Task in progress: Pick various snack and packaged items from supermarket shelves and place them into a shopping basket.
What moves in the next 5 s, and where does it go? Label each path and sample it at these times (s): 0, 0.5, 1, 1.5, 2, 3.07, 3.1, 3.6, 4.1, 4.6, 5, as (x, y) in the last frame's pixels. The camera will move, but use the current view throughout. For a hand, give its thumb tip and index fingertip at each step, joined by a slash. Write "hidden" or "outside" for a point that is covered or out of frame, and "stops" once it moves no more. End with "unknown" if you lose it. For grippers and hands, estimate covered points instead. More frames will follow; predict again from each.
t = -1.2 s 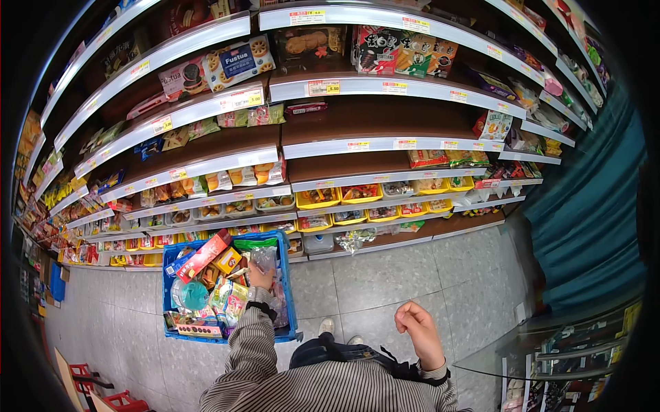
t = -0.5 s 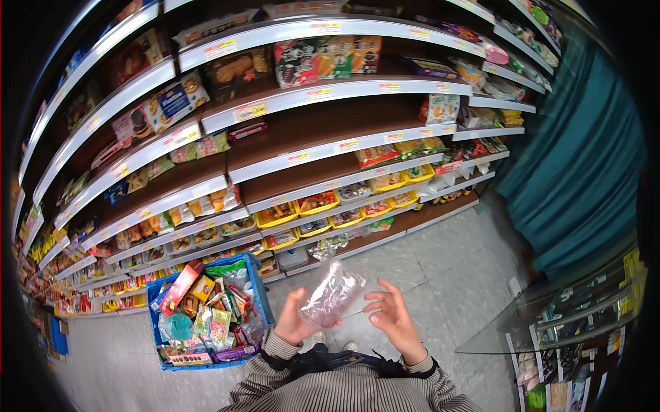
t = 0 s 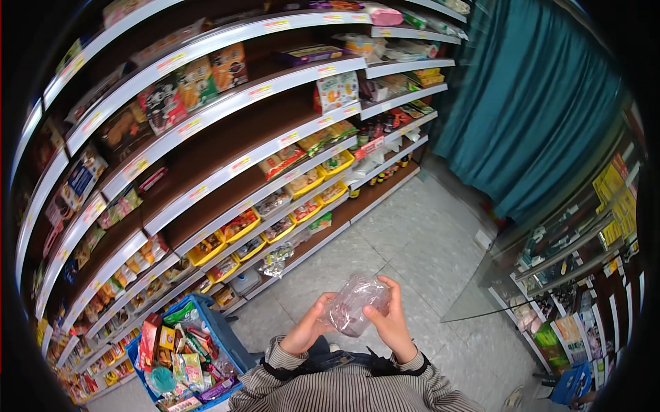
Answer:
clear pinkish cup in plastic wrap: (358, 304) (368, 236) (399, 167) (429, 140) (442, 101) outside outside outside stops
left hand: (321, 300)/(341, 294) (343, 223)/(372, 231) (401, 178)/(391, 152) (429, 149)/(418, 135) (421, 123)/(416, 120) (421, 105)/(421, 104) (422, 105)/(421, 104) (426, 104)/(424, 104) (430, 108)/(428, 107) (435, 117)/(433, 116) (438, 124)/(435, 123)
right hand: (364, 308)/(377, 278) (391, 245)/(405, 222) (402, 184)/(408, 176) (440, 144)/(439, 143) (449, 107)/(450, 108) (458, 4)/(459, 6) (458, 4)/(459, 6) (453, 1)/(455, 2) outside/(453, 1) (453, 3)/(459, 0) (452, 45)/(450, 44)

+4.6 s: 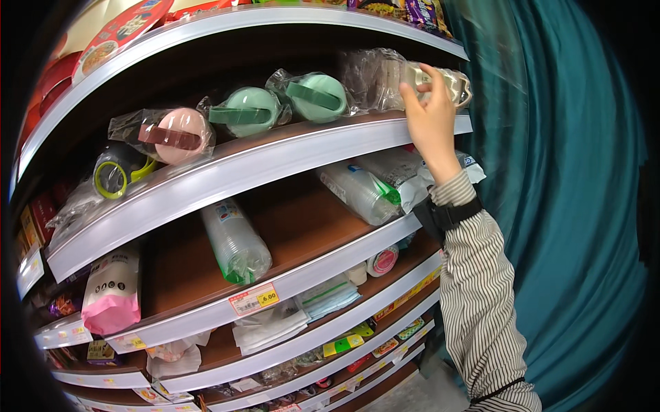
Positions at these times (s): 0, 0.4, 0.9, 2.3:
right hand: (405, 88)/(420, 70) (390, 292)/(387, 286) outside unknown

